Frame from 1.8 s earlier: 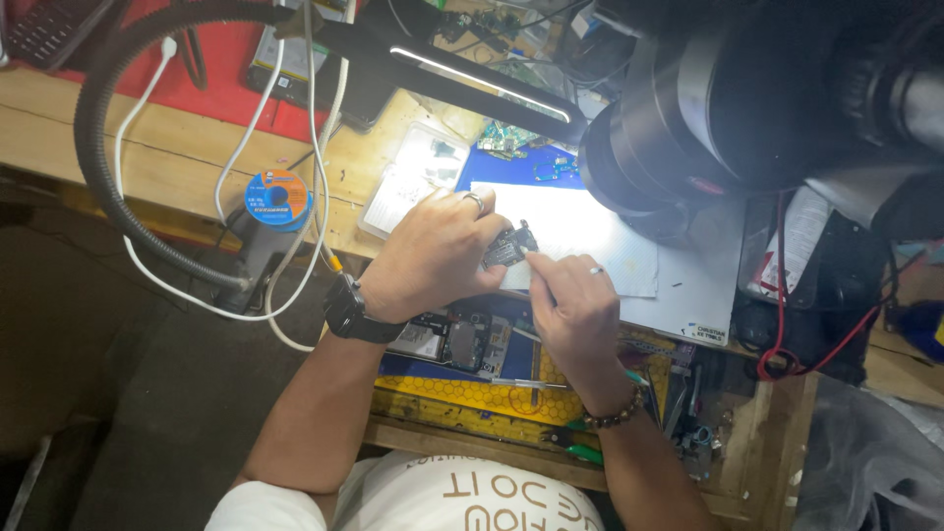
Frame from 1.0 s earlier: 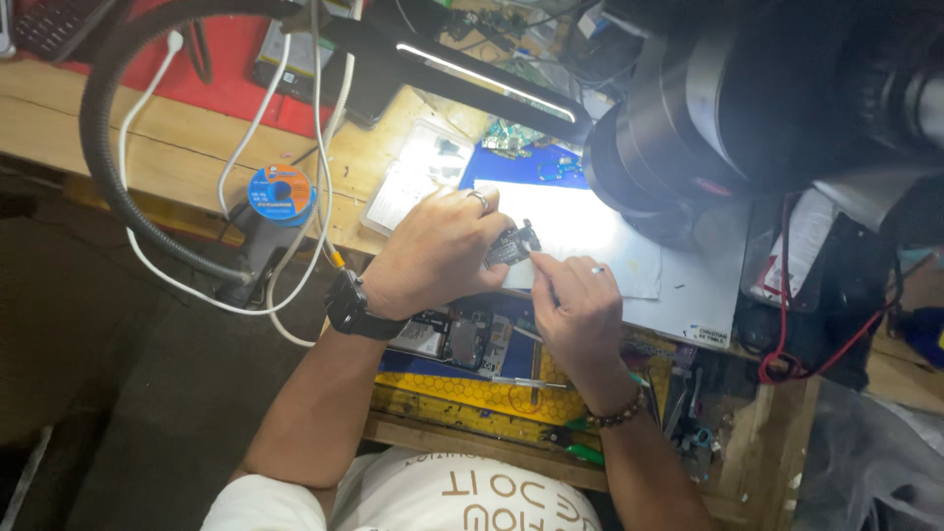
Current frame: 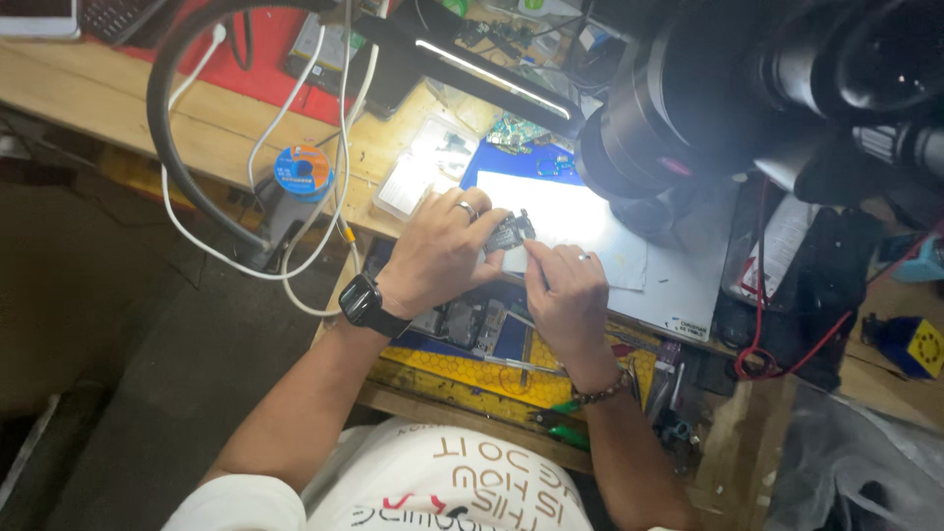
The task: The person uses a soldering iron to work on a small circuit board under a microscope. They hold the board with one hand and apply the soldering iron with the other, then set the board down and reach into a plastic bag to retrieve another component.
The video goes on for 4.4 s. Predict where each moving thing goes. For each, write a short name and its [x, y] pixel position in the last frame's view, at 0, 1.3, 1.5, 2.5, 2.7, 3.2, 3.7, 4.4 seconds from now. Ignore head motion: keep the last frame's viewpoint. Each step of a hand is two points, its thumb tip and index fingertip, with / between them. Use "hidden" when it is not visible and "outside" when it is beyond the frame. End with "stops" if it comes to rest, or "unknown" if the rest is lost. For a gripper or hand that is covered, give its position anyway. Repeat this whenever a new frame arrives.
small dark circuit board: [509, 233] [492, 240] [491, 241] [487, 238] stops
cotton swab: [527, 243] [517, 249] [515, 253] [503, 252] [511, 247] [510, 247] [501, 250] [502, 249]
left hand: [497, 251]/[505, 214] [478, 262]/[479, 235] [478, 266]/[479, 237] [476, 264]/[476, 235] [476, 261]/[475, 232] stops
right hand: [530, 258]/[528, 246] [522, 266]/[517, 255] [523, 268]/[517, 255] [508, 269]/[506, 254] [514, 266]/[511, 249] [517, 264]/[513, 250] [507, 268]/[505, 253] [506, 265]/[504, 251]

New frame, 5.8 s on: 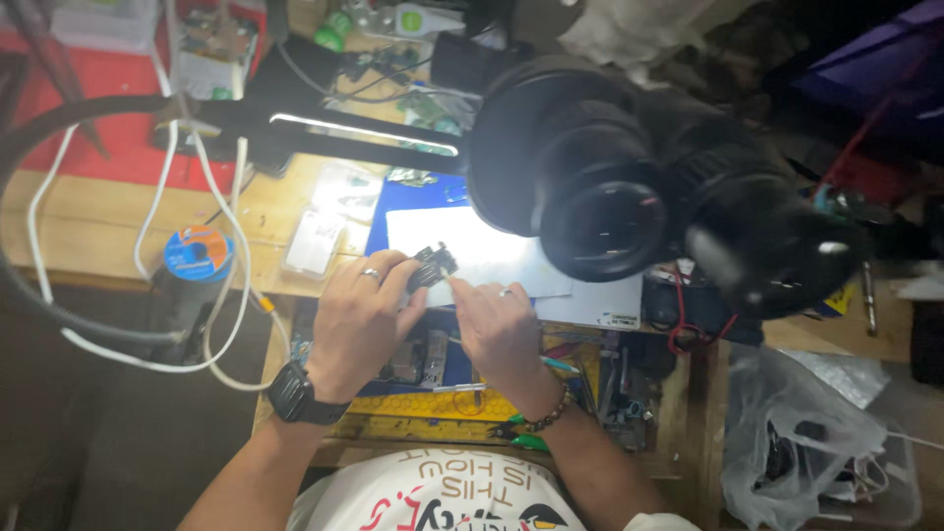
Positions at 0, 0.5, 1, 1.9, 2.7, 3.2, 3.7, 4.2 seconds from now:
small dark circuit board: [429, 268] [454, 274] [466, 279] [481, 270] [487, 264] stops
cotton swab: [448, 277] [475, 279] [484, 284] [498, 277] [503, 273] stops
left hand: [418, 291]/[413, 265] [444, 297]/[436, 271] [460, 299]/[453, 273] [473, 292]/[466, 268] [479, 286]/[472, 264] stops
right hand: [456, 298]/[451, 281] [484, 302]/[478, 279] [495, 307]/[489, 283] [509, 300]/[503, 276] [510, 293]/[506, 272] stops

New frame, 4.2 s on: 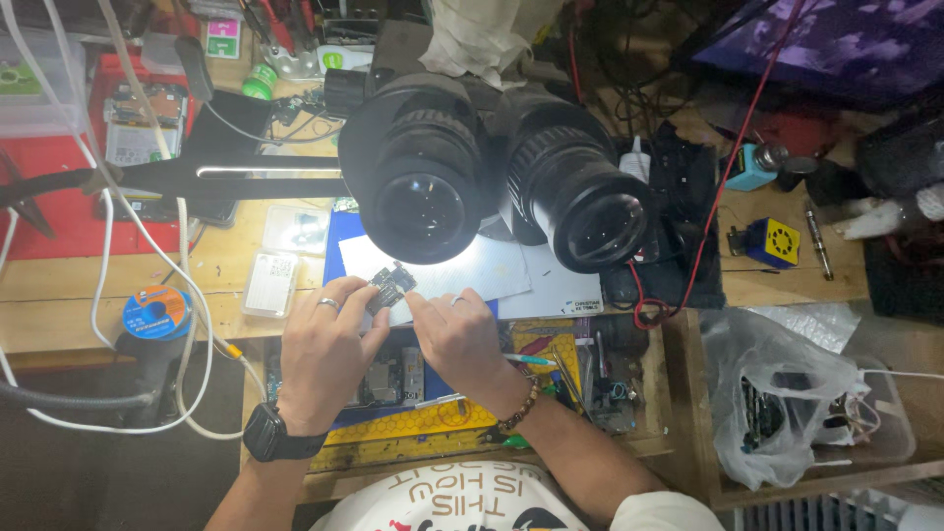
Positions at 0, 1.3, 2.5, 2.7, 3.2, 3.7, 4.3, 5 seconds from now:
cotton swab: [406, 294] [412, 288] [415, 285] [416, 282] [474, 295] [834, 179] [795, 177] [801, 176]
right hand: [415, 316]/[407, 293] [417, 301]/[411, 287] [419, 301]/[415, 288] [419, 300]/[415, 288] [489, 304]/[474, 300] [842, 195]/[831, 197] [791, 173]/[791, 168] [796, 175]/[795, 169]

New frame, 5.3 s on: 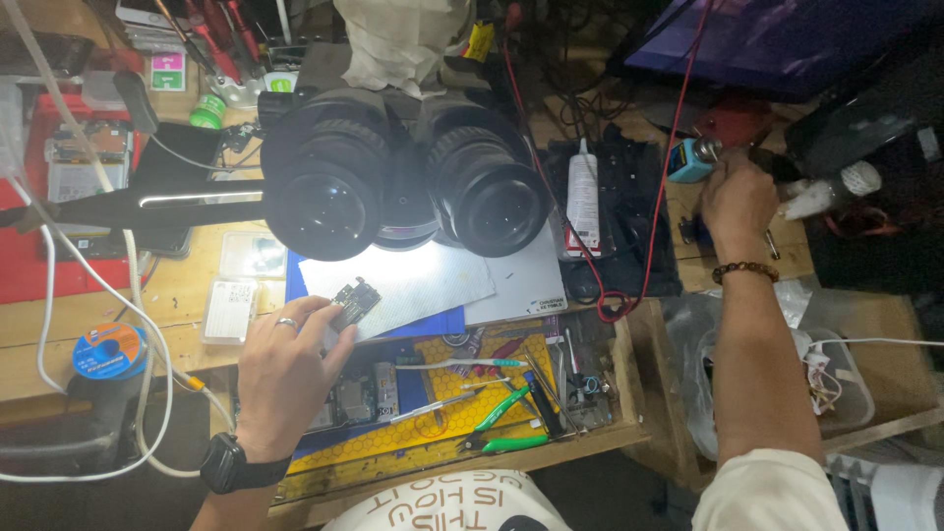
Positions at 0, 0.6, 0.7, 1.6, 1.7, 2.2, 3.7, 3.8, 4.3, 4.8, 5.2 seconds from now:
small dark circuit board: [352, 304] [356, 302] [357, 298] [368, 300] stops
cotton swab: [724, 167] [749, 160] [725, 192] [401, 311] [402, 308] [402, 306] [397, 311] [404, 310] [398, 308] [399, 309] [405, 313]
left hand: [350, 331]/[334, 310] [355, 330]/[343, 314] [356, 323]/[344, 309] [366, 327]/[353, 313] stops
right hand: [720, 161]/[720, 160] [760, 180]/[751, 180] [741, 214]/[739, 225] [414, 318]/[412, 311] [410, 321]/[408, 312] [408, 317]/[408, 310] [409, 322]/[407, 315] [411, 320]/[410, 314] [405, 318]/[407, 312] [406, 321]/[406, 314] [416, 322]/[416, 315]

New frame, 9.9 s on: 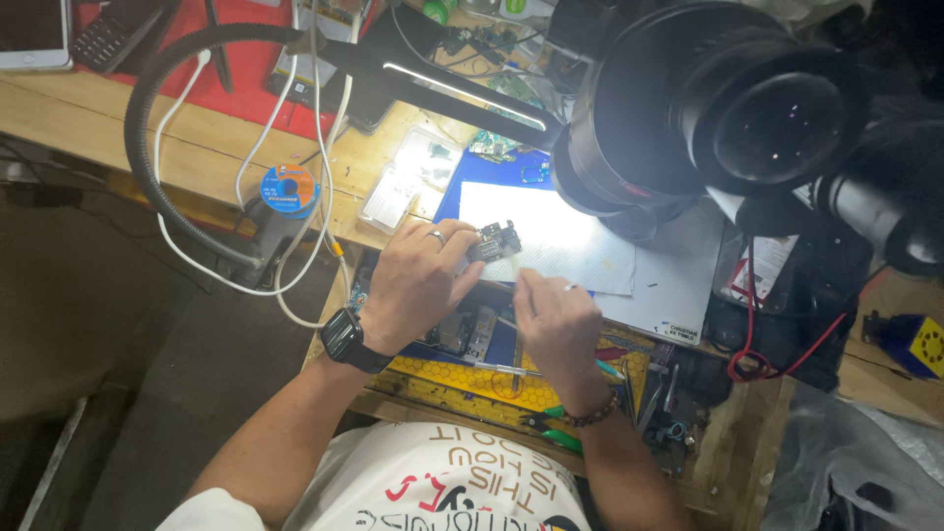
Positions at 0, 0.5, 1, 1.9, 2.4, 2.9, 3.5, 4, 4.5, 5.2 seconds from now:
small dark circuit board: [494, 242] [493, 224] stops
cotton swab: [515, 265] [552, 296] [543, 295] [545, 296] [545, 299] stops
left hand: [479, 266]/[472, 244] [473, 249]/[478, 223] [489, 245]/[495, 223] outside outside outside outside outside outside [447, 530]/[468, 518]
right hand: [520, 279]/[523, 273] [555, 308]/[559, 302] [549, 307]/[553, 300] [553, 312]/[557, 305] [552, 313]/[557, 306] stops

